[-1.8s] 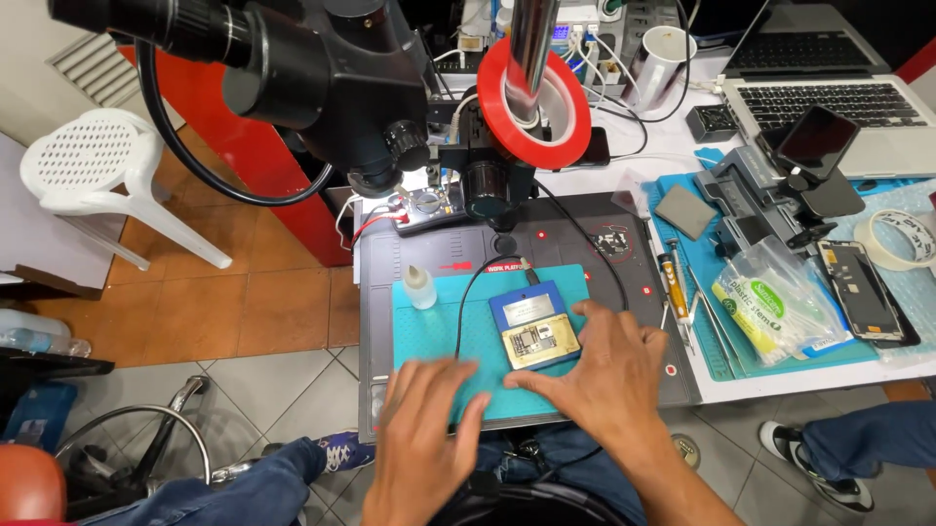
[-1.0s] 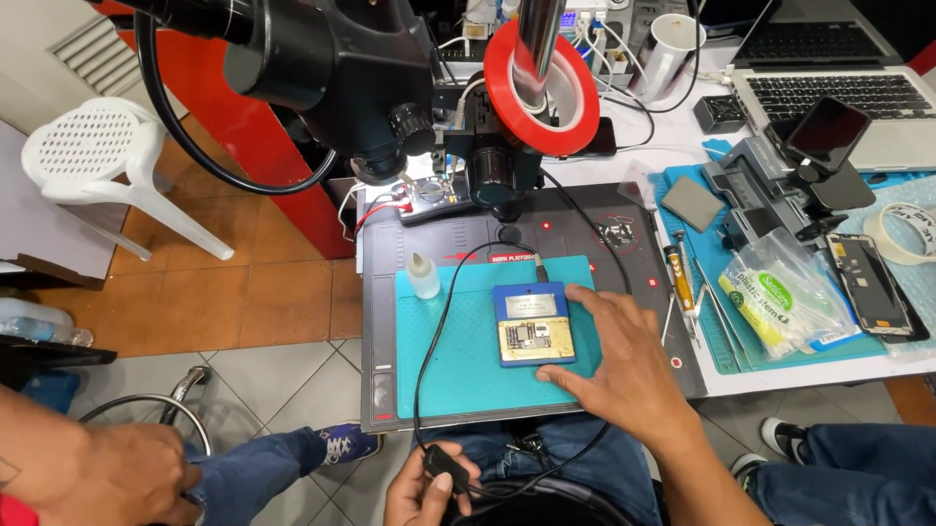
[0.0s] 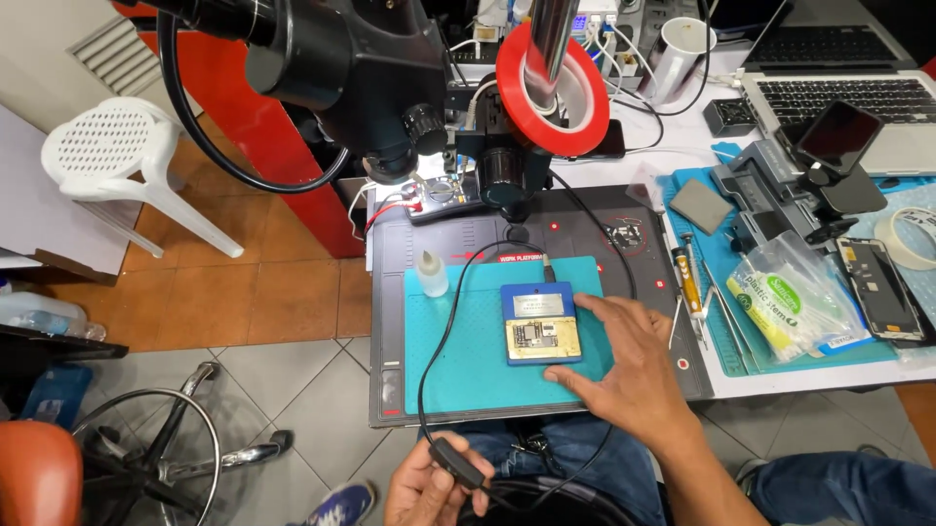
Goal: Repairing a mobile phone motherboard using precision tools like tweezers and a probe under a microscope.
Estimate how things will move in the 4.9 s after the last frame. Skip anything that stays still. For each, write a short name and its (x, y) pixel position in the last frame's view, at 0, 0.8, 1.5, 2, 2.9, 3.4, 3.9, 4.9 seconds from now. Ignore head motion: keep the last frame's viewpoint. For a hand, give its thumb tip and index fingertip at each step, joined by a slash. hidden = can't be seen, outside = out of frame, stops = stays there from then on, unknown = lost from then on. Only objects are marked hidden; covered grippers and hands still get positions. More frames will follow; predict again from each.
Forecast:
black power cable with inline switch: (456, 463) (459, 433) stops
silver precision knife with brass tip: hidden hidden hidden outside outside (774, 266) (586, 465) (750, 353)
left hand: (445, 465)/(466, 443) (411, 438)/(403, 472) (515, 364)/(487, 351) (505, 322)/(488, 345) (539, 360)/(509, 290) (527, 353)/(506, 326) (570, 454)/(574, 452) (413, 391)/(445, 411)
right hand: (546, 377)/(577, 300) (694, 317)/(722, 294) (599, 64)/(598, 33) (558, 22)/outside outside (783, 253)/(816, 253) (628, 471)/(614, 464) (726, 332)/(728, 314)

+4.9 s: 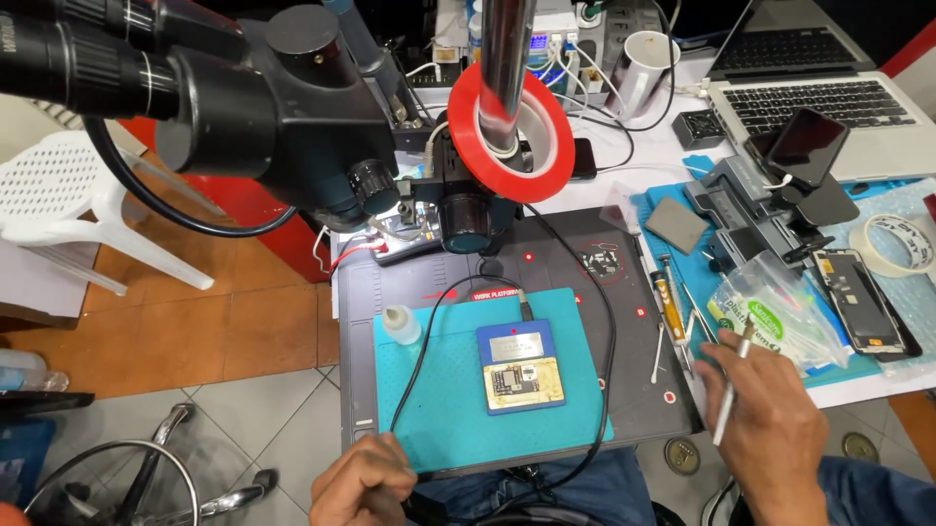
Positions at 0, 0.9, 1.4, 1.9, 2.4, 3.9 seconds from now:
silver precision knife with brass tip: (731, 384) (709, 486) (648, 470) (638, 421) (557, 365) (556, 356)
metal tweezers: (698, 317) (649, 429) (414, 451) (404, 410) (380, 413) (389, 455)
left hand: (371, 485)/(414, 490) (480, 474)/(465, 436) (443, 452)/(447, 430) (417, 410)/(426, 395) (393, 414)/(401, 397) (415, 446)/(415, 429)
right hand: (705, 362)/(707, 345) (657, 445)/(669, 461) (611, 469)/(607, 435) (578, 428)/(601, 392) (482, 415)/(547, 331) (565, 419)/(515, 347)

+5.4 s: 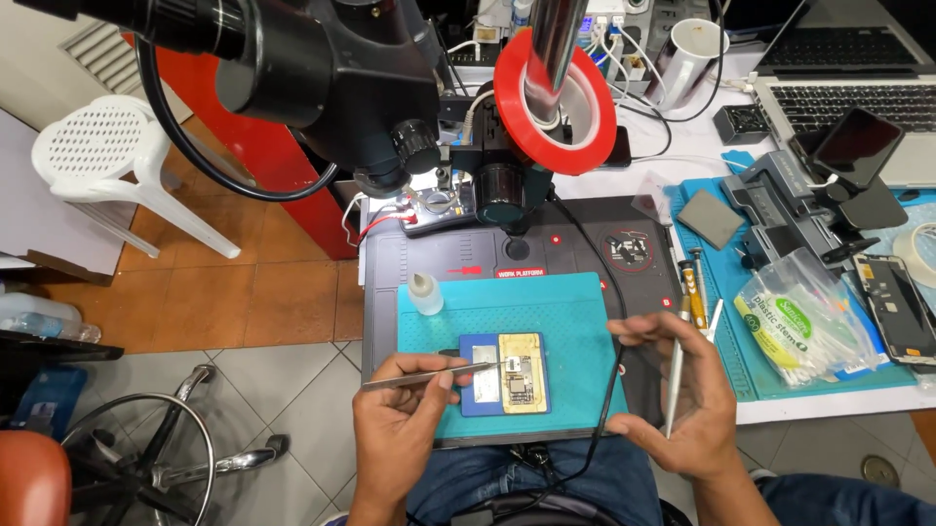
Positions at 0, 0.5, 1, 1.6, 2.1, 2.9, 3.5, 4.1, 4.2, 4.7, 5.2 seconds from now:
silver precision knife with brass tip: (676, 368) (672, 384) (682, 417) (646, 445) (642, 445) (653, 463) (633, 488) (621, 427) (623, 429) (613, 428) (609, 429)
metal tweezers: (431, 376) (439, 377) (442, 373) (437, 375) (434, 380) (446, 451) (461, 488) (428, 390) (431, 391) (436, 390) (438, 393)
left hand: (447, 372)/(451, 366) (459, 379)/(465, 373) (460, 376)/(465, 369) (448, 378)/(453, 371) (450, 380)/(456, 375) (478, 451)/(473, 446) (503, 467)/(502, 467) (471, 380)/(469, 367) (473, 380)/(471, 367) (477, 381)/(476, 371) (482, 384)/(481, 375)
right hand: (610, 422)/(655, 313) (626, 384)/(624, 354) (652, 394)/(648, 360) (615, 423)/(619, 412) (611, 420)/(615, 412) (593, 462)/(607, 425) (590, 508)/(595, 470) (589, 400)/(603, 394) (587, 402)/(601, 397) (580, 404)/(591, 396) (576, 406)/(588, 398)

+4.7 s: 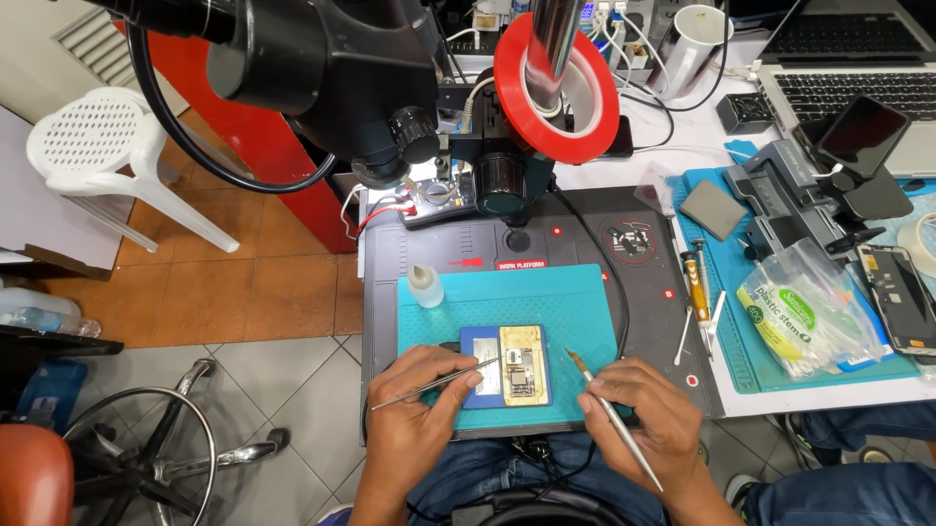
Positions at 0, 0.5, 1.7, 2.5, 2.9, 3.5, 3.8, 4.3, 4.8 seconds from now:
silver precision knife with brass tip: (614, 421) (611, 421) (612, 421) (622, 413) (623, 427) (624, 428) (625, 429) (623, 430) (625, 437)
metal tweezers: (436, 383) (438, 387) (424, 383) (380, 393) (407, 391) (435, 388) stops
left hand: (477, 374)/(476, 364) (482, 377)/(481, 368) (467, 374)/(465, 359) (421, 367)/(425, 366) (459, 374)/(456, 363) (481, 380)/(476, 364) stops
right hand: (581, 397)/(593, 389) (578, 398)/(589, 391) (582, 397)/(594, 384) (594, 399)/(587, 380) (594, 401)/(604, 387) (590, 405)/(598, 389) (592, 406)/(599, 394) (587, 407)/(593, 394) (589, 414)/(596, 402)

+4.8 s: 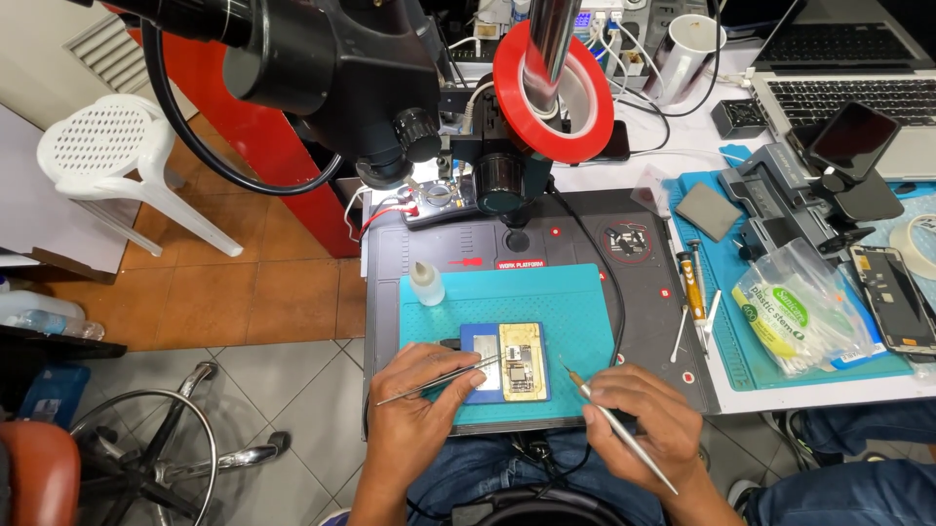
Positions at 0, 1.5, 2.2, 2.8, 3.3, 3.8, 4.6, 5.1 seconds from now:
silver precision knife with brass tip: (620, 430) (617, 427) (602, 459) (596, 453) (594, 451) (596, 451) (611, 444) (608, 443)
right hand: (585, 407)/(592, 395) (587, 409)/(589, 403) (575, 437)/(564, 435) (559, 436)/(558, 435) (558, 434)/(556, 435) (560, 434)/(559, 434) (580, 425)/(580, 414) (578, 425)/(578, 414)

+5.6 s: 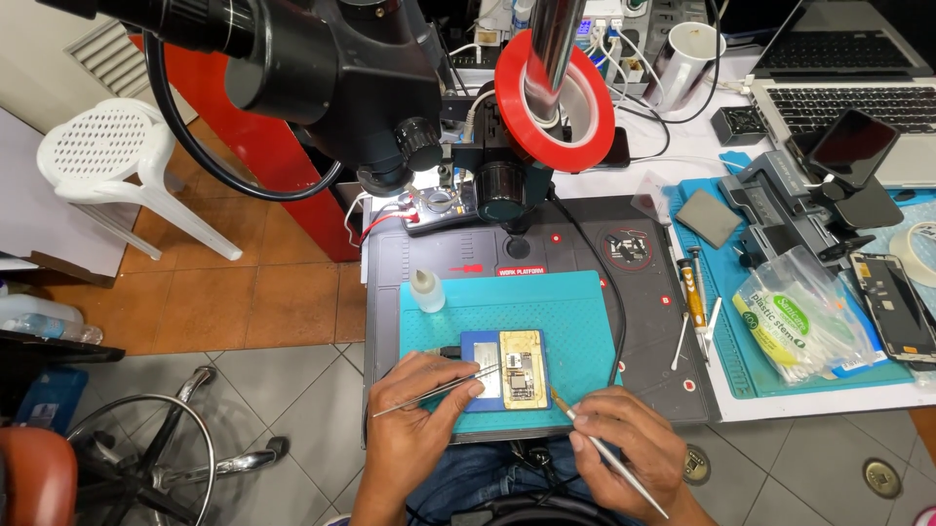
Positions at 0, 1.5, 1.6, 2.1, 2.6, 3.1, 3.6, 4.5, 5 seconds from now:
right hand: (575, 431)/(577, 423) (573, 433)/(574, 425) (573, 433)/(574, 425) (573, 434)/(574, 424) (573, 434)/(573, 426) (572, 434)/(573, 426) (572, 436)/(572, 425) (568, 442)/(567, 443) (587, 433)/(577, 421)

